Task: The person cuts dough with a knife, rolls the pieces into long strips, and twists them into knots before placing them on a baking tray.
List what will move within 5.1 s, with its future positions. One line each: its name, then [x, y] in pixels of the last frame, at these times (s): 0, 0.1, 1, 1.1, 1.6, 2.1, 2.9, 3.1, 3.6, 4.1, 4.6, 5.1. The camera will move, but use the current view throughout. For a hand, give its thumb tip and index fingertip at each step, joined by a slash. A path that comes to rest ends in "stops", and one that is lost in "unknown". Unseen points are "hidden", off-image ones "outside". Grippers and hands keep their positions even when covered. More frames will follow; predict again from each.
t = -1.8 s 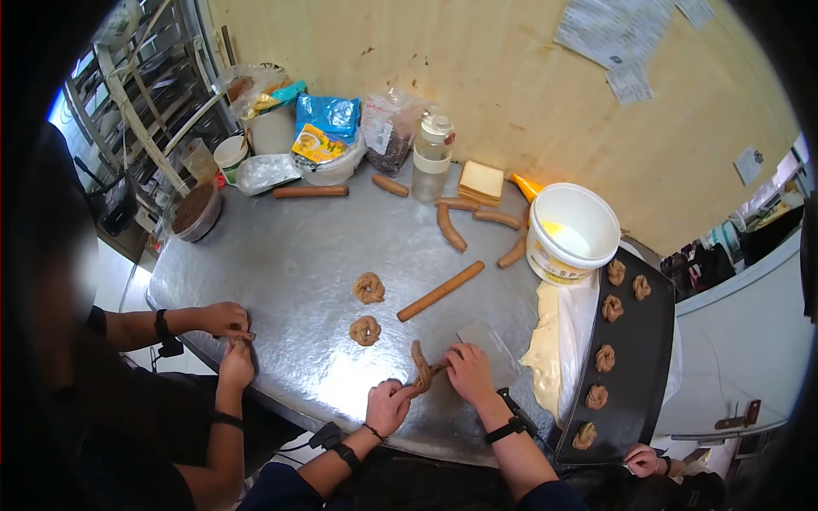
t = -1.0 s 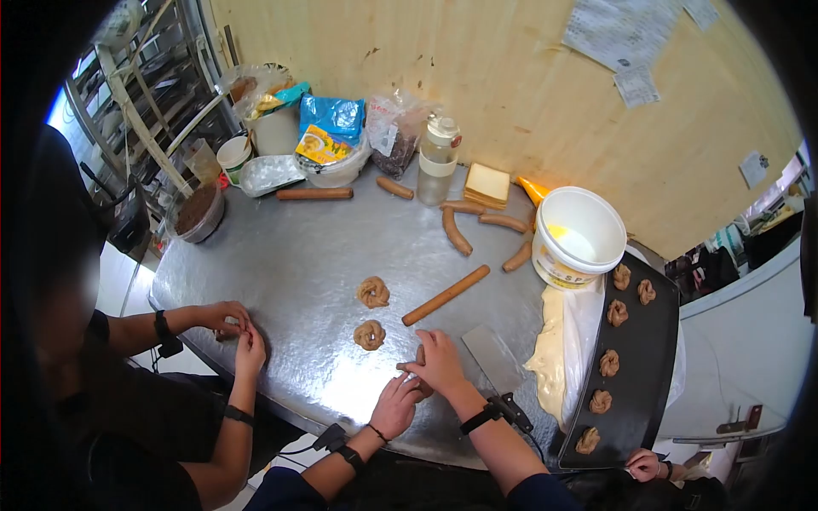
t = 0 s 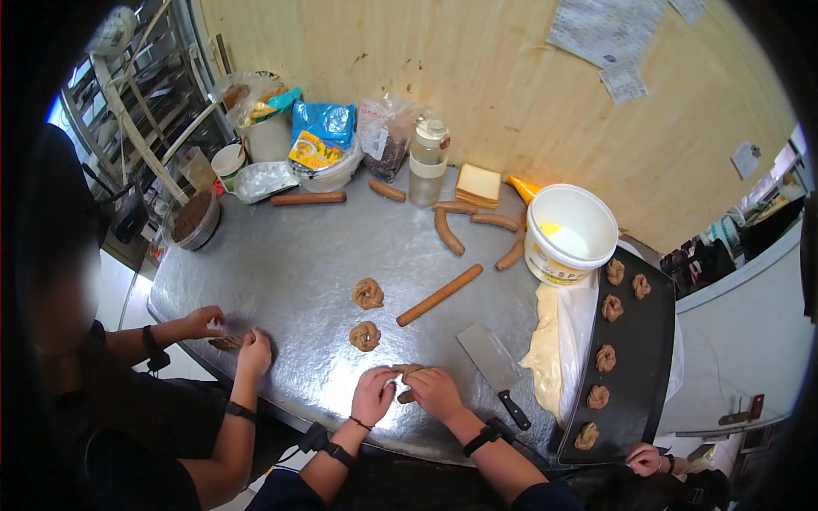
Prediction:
twisted brown dough knot: [408, 379] [407, 379] [412, 381] [413, 381] [408, 387] [405, 387] [419, 391] [421, 400] [428, 415] [427, 423] [425, 430] [426, 429]
left hand: [392, 387]/[395, 376] [394, 376]/[398, 366] [405, 380]/[403, 377] [404, 378]/[402, 376] [404, 375]/[402, 370] [395, 371]/[391, 363] [409, 397]/[403, 391] [397, 383]/[396, 373] [416, 395]/[426, 398] [422, 410]/[426, 403] [426, 419]/[431, 413] [427, 417]/[425, 411]
right hand: [412, 389]/[407, 382] [413, 390]/[407, 384] [421, 392]/[416, 386] [421, 392]/[416, 384] [410, 379]/[406, 365] [404, 382]/[405, 371] [430, 373]/[428, 376] [442, 388]/[437, 391] [438, 405]/[436, 405] [439, 410]/[437, 406] [431, 422]/[433, 416] [434, 418]/[435, 416]

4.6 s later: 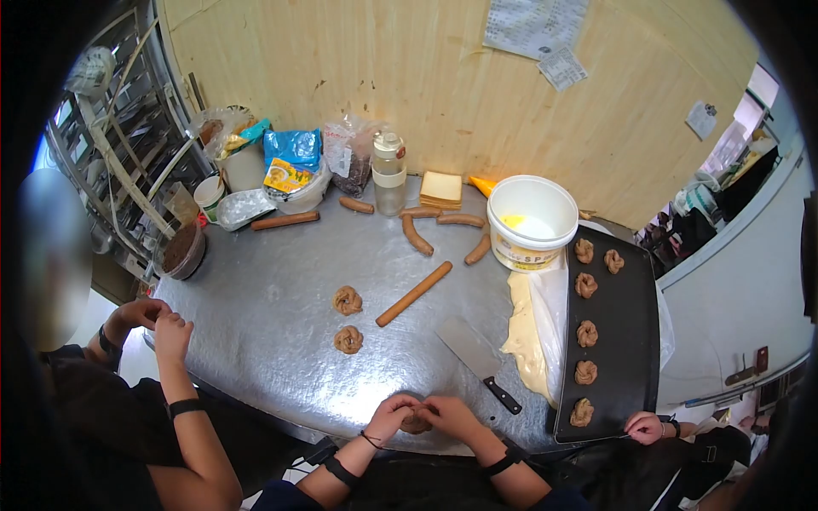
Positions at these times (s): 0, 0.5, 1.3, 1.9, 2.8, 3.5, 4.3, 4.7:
twisted brown dough knot: [414, 422] [416, 422] [408, 423] [410, 419] [415, 424] [408, 424] [407, 436] [407, 443]
left hand: [414, 411]/[419, 404] [415, 410]/[413, 404] [411, 409]/[410, 406] [408, 401]/[419, 404] [408, 400]/[422, 410] [406, 404]/[411, 405] [404, 417]/[411, 420] [403, 420]/[409, 427]
right hand: [419, 413]/[421, 408] [422, 409]/[423, 408] [414, 417]/[414, 407] [420, 411]/[419, 405] [420, 417]/[419, 406] [422, 412]/[424, 401] [412, 427]/[417, 422] [412, 434]/[414, 428]

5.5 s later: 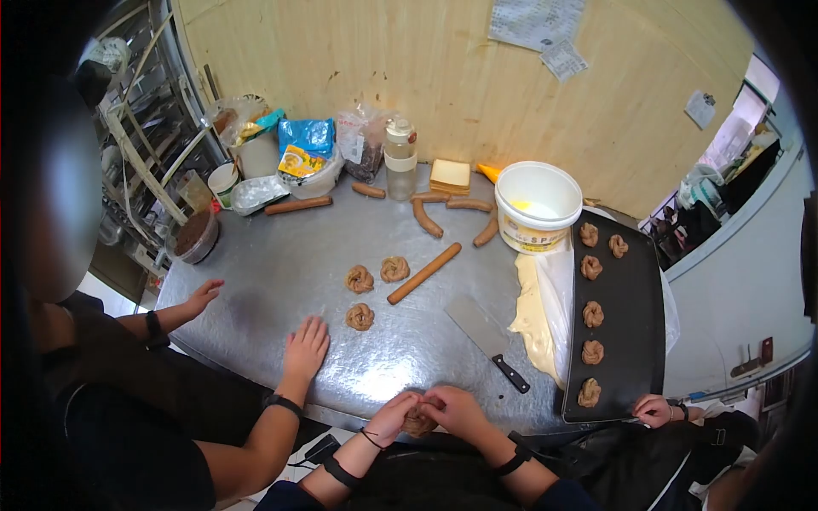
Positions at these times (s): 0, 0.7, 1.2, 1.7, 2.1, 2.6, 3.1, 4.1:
twisted brown dough knot: [418, 420] [425, 412] [423, 416] [431, 417] [440, 421] [443, 419] [446, 421] [623, 388]
left hand: [415, 398]/[423, 399] [417, 400]/[427, 391] [417, 400]/[427, 395] [432, 403]/[437, 397] [452, 410]/[457, 405] [459, 406]/[464, 402] [460, 403]/[466, 402] [411, 332]/[414, 321]
right hand: [425, 406]/[429, 401] [432, 403]/[433, 389] [430, 405]/[434, 399] [449, 410]/[448, 409] [466, 415]/[464, 418] [474, 418]/[476, 422] [469, 419]/[469, 411] [506, 386]/[510, 371]

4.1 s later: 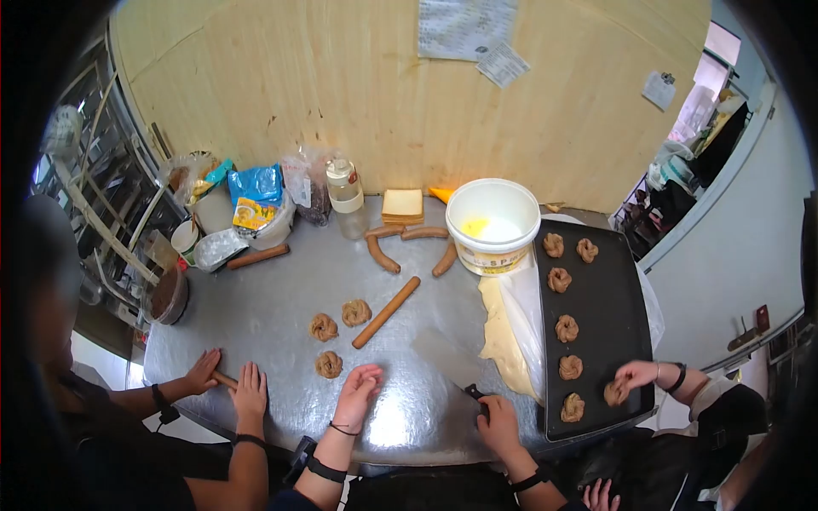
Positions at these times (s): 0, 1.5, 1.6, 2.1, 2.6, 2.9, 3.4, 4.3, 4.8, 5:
brown dough strip: [380, 257] [411, 422] [417, 419] [405, 395] [407, 401] [414, 426] [407, 416] [404, 424] stops
cleaver with black handle: [455, 368] [455, 368] [455, 368] [455, 368] [455, 368] [455, 368] [455, 368] [455, 368] [453, 393] [428, 421]
left hand: [374, 379]/[376, 367] [394, 445]/[399, 439] [403, 450]/[405, 430] [411, 408]/[401, 378] [402, 399]/[394, 371] [401, 453]/[403, 428] [380, 428]/[381, 421] [375, 431]/[374, 422] [372, 424]/[371, 415] [372, 424]/[372, 416]
right hand: [481, 416]/[482, 401] [457, 425]/[458, 408] [441, 437]/[440, 416] [402, 405]/[409, 373] [406, 406]/[416, 376] [433, 446]/[429, 424] [432, 423]/[431, 417] [457, 405]/[464, 387] [469, 410]/[471, 396] [451, 437]/[457, 430]

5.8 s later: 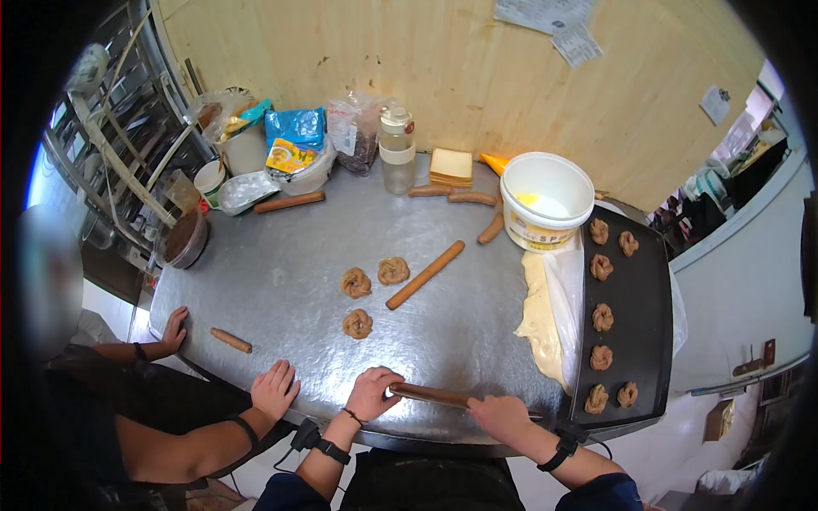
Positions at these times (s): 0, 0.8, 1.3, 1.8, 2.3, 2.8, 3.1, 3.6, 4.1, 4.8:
brown dough strip: [429, 395] [435, 394] [435, 394] [435, 394] [435, 394] [435, 394] [435, 394] [437, 394] [427, 395] [413, 387]
cleaver with black handle: [450, 395] [457, 386] [458, 388] [540, 410] [423, 372] [335, 349] [235, 340] stops
left hand: [399, 397]/[402, 382] [425, 393]/[428, 390] [422, 391]/[432, 381] [509, 412]/[517, 403] [391, 404]/[373, 390] [357, 425]/[343, 416] [401, 413]/[398, 402] [434, 408]/[440, 402] [403, 400]/[404, 393] [399, 388]/[400, 385]
right hand: [470, 414]/[478, 408] [482, 408]/[477, 401] [479, 407]/[474, 401] [566, 422]/[566, 419] [444, 393]/[448, 379] [357, 370]/[352, 356] [432, 356]/[433, 356] [461, 409]/[460, 401] [447, 423]/[451, 415] [419, 394]/[424, 386]

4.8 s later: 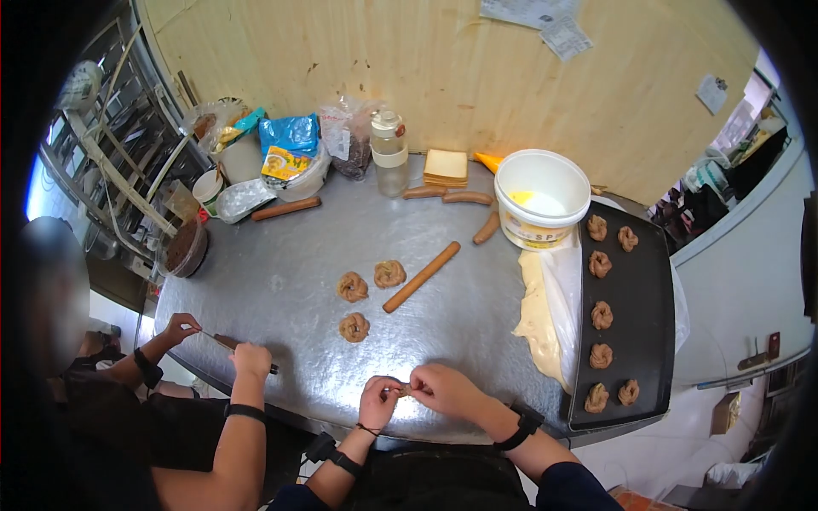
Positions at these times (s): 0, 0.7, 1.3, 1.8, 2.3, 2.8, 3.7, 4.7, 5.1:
brown dough strip: [410, 390] [403, 385] [414, 375] [418, 372] [419, 370] [411, 361] [413, 354] [405, 367] [403, 366]
left hand: [397, 391]/[398, 387] [402, 394]/[403, 377] [404, 386]/[397, 377] [406, 385]/[406, 372] [409, 384]/[413, 373] [408, 384]/[406, 370] [413, 376]/[411, 356] [407, 392]/[411, 375] [389, 381]/[388, 366]
right hand: [414, 396]/[419, 388] [407, 383]/[404, 379] [425, 335]/[422, 329] [435, 363]/[442, 356] [444, 405]/[441, 400] [408, 341]/[401, 337] [440, 338]/[442, 331] [388, 347]/[390, 344] [423, 362]/[422, 359]

